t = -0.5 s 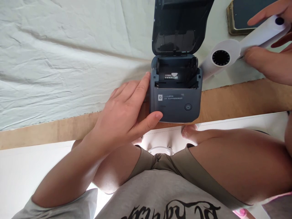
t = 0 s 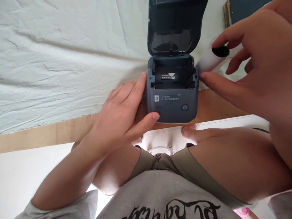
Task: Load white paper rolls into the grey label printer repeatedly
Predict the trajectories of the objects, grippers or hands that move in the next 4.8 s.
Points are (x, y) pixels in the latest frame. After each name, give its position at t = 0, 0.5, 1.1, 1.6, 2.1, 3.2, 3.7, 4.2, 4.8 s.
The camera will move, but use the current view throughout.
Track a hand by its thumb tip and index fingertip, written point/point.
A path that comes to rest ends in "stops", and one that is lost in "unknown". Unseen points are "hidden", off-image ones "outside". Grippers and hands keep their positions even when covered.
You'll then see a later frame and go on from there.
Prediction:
white paper roll with wide black core: (212, 63) (212, 64) (209, 60) (212, 58) (211, 50) (170, 81) (172, 86) (174, 97) (175, 94)
left hand: (158, 116)/(154, 75) (159, 116)/(151, 75) (156, 113)/(147, 74) (156, 113)/(146, 75) (158, 113)/(147, 74) (158, 114)/(162, 83) (153, 111)/(163, 94) (154, 113)/(164, 97) (157, 114)/(161, 83)

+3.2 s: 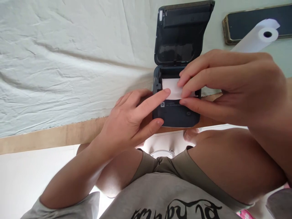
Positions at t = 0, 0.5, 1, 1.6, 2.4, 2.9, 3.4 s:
white paper roll with wide black core: (175, 88) (176, 92) (178, 102) stops
left hand: (163, 118)/(167, 90) (159, 115)/(167, 100) (160, 117)/(168, 102) (162, 119)/(166, 90) (168, 127)/(151, 83) (171, 131)/(156, 82) (180, 125)/(161, 89)
right hand: (185, 93)/(184, 98) (195, 75)/(204, 34) (209, 57)/(208, 34) (185, 82)/(176, 66) (203, 75)/(194, 59) (194, 87)/(184, 60) (196, 92)/(179, 60)

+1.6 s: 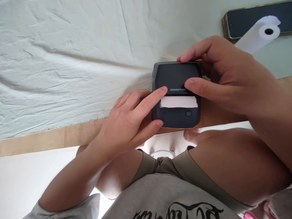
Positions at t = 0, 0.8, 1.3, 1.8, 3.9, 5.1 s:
white paper roll with wide black core: (179, 102) (179, 102) (179, 102) (179, 102) hidden (219, 64)
left hand: (162, 119)/(165, 90) (167, 128)/(150, 83) (171, 131)/(155, 82) (180, 126)/(160, 88) (168, 123)/(157, 84) (163, 119)/(154, 84)
right hand: (185, 81)/(175, 65) (203, 74)/(193, 58) (194, 86)/(184, 59) (196, 92)/(178, 59) unknown

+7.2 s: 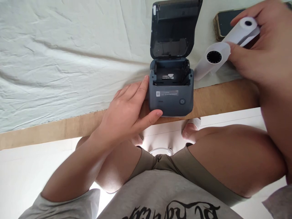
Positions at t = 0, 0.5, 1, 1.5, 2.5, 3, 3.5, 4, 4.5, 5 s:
white paper roll with narrow core: (241, 33) (185, 59) (174, 63) (166, 77) (171, 88) (173, 93) stops
left hand: (160, 109)/(153, 79) (162, 110)/(154, 81) (160, 112)/(152, 77) (157, 115)/(155, 69) (156, 133)/(166, 99) (160, 131)/(163, 81) (163, 121)/(162, 77) (168, 122)/(154, 72) (166, 121)/(155, 77) (166, 122)/(156, 81)
right hand: (221, 47)/(229, 23) (176, 67)/(179, 51) (172, 63)/(179, 58) (174, 72)/(173, 84) unknown

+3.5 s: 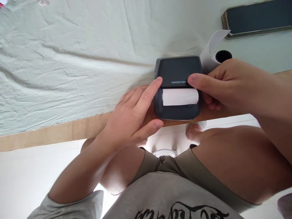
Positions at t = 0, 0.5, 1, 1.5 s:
left hand: (170, 126)/(168, 79) (174, 126)/(159, 74) (171, 124)/(159, 79) (171, 124)/(161, 83)
right hand: (172, 80)/(212, 102) (178, 80)/(209, 104) (181, 82)/(206, 98) (187, 81)/(205, 98)

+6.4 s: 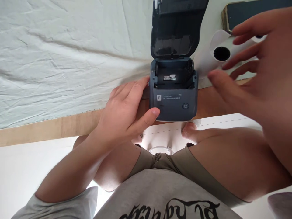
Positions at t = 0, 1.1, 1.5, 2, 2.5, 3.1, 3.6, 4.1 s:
white paper roll with wide black core: (214, 57) (209, 65) (208, 66) (211, 65) (197, 49) (174, 73) (171, 83) (175, 95)
left hand: (161, 110)/(152, 80) (160, 113)/(157, 81) (160, 112)/(157, 81) (160, 113)/(156, 80) (160, 113)/(159, 80) (156, 117)/(155, 78) (156, 125)/(168, 88) (156, 127)/(168, 93)

